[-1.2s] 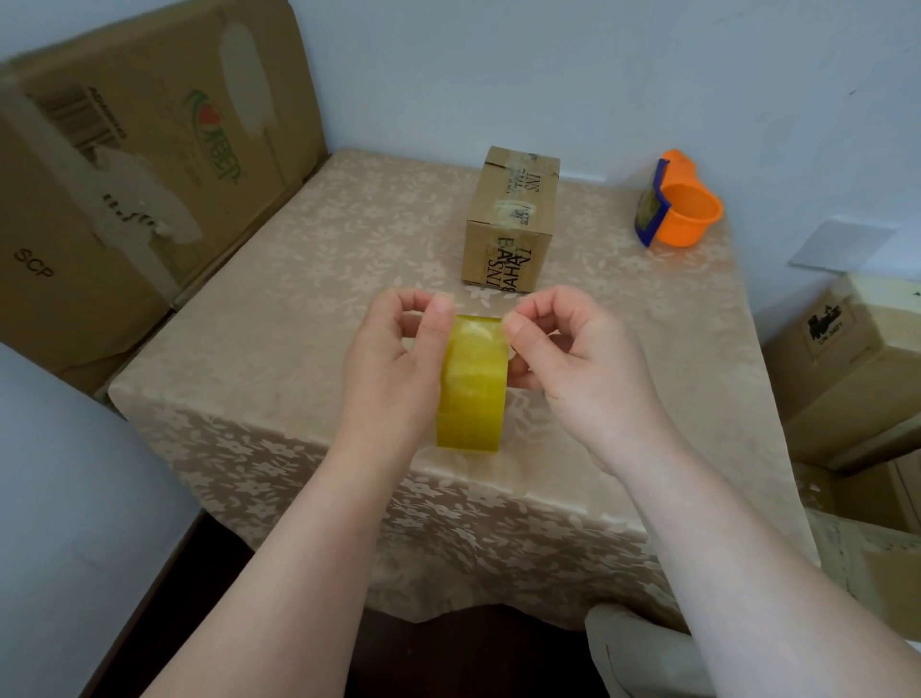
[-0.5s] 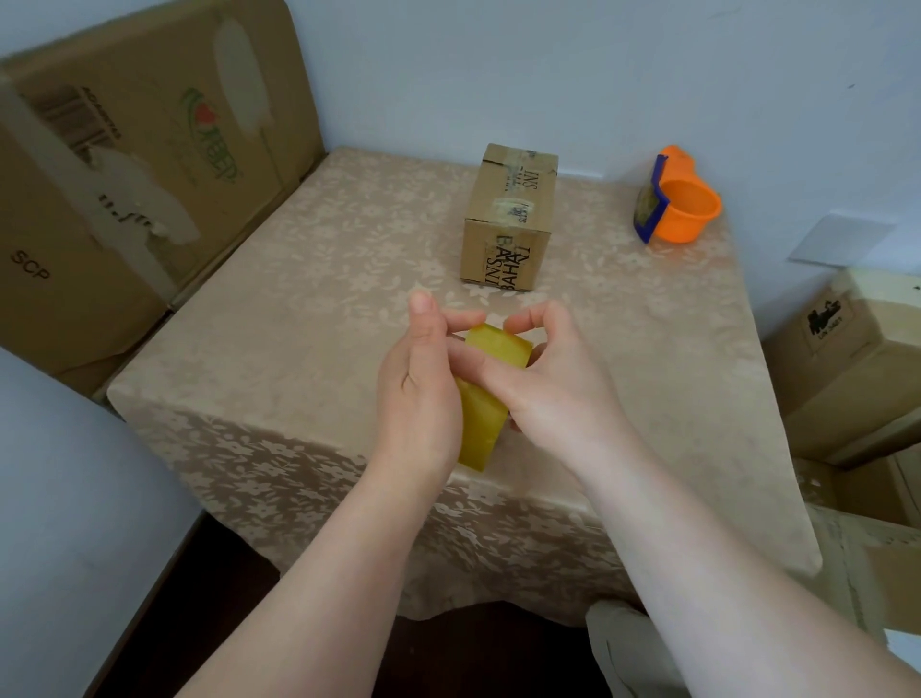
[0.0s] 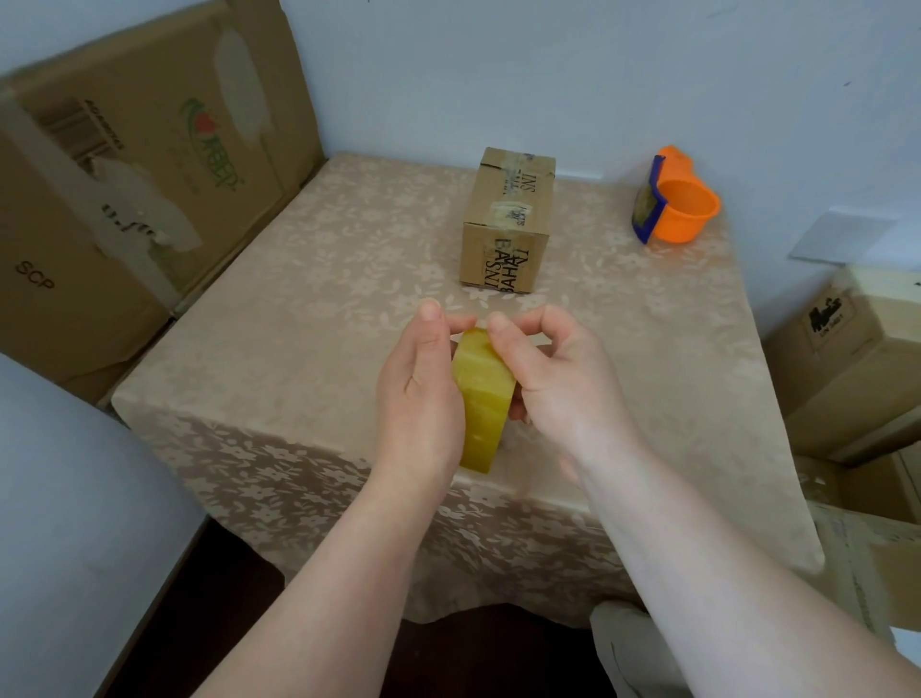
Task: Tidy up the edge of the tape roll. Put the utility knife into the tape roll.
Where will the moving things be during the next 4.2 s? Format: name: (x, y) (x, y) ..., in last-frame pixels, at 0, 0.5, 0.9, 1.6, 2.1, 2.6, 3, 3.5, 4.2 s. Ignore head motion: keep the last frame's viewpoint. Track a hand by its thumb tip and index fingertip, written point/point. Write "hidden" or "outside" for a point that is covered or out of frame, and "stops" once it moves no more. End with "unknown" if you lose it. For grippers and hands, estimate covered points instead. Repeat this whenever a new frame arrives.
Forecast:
yellowish clear tape roll: (482, 397) (497, 362) (542, 346) (702, 291) (646, 279) (622, 282) stops
small teal utility knife: hidden hidden (574, 382) (574, 382) (574, 382) (574, 382) (571, 384) (569, 347) (612, 274)
left hand: (423, 299)/(484, 316) (476, 303)/(483, 289) (513, 302)/(535, 279) (576, 350)/(602, 328) (553, 346)/(575, 330) (548, 357)/(559, 333) (536, 363)/(521, 322) (563, 245)/(521, 183) (546, 262)/(512, 208)
right hand: (486, 313)/(495, 343) (482, 318)/(491, 290) (539, 307)/(543, 274) (730, 365)/(688, 326) (645, 343)/(630, 341) (572, 348)/(573, 325) (557, 351)/(577, 340) (565, 352)/(569, 331) (608, 286)/(614, 285)

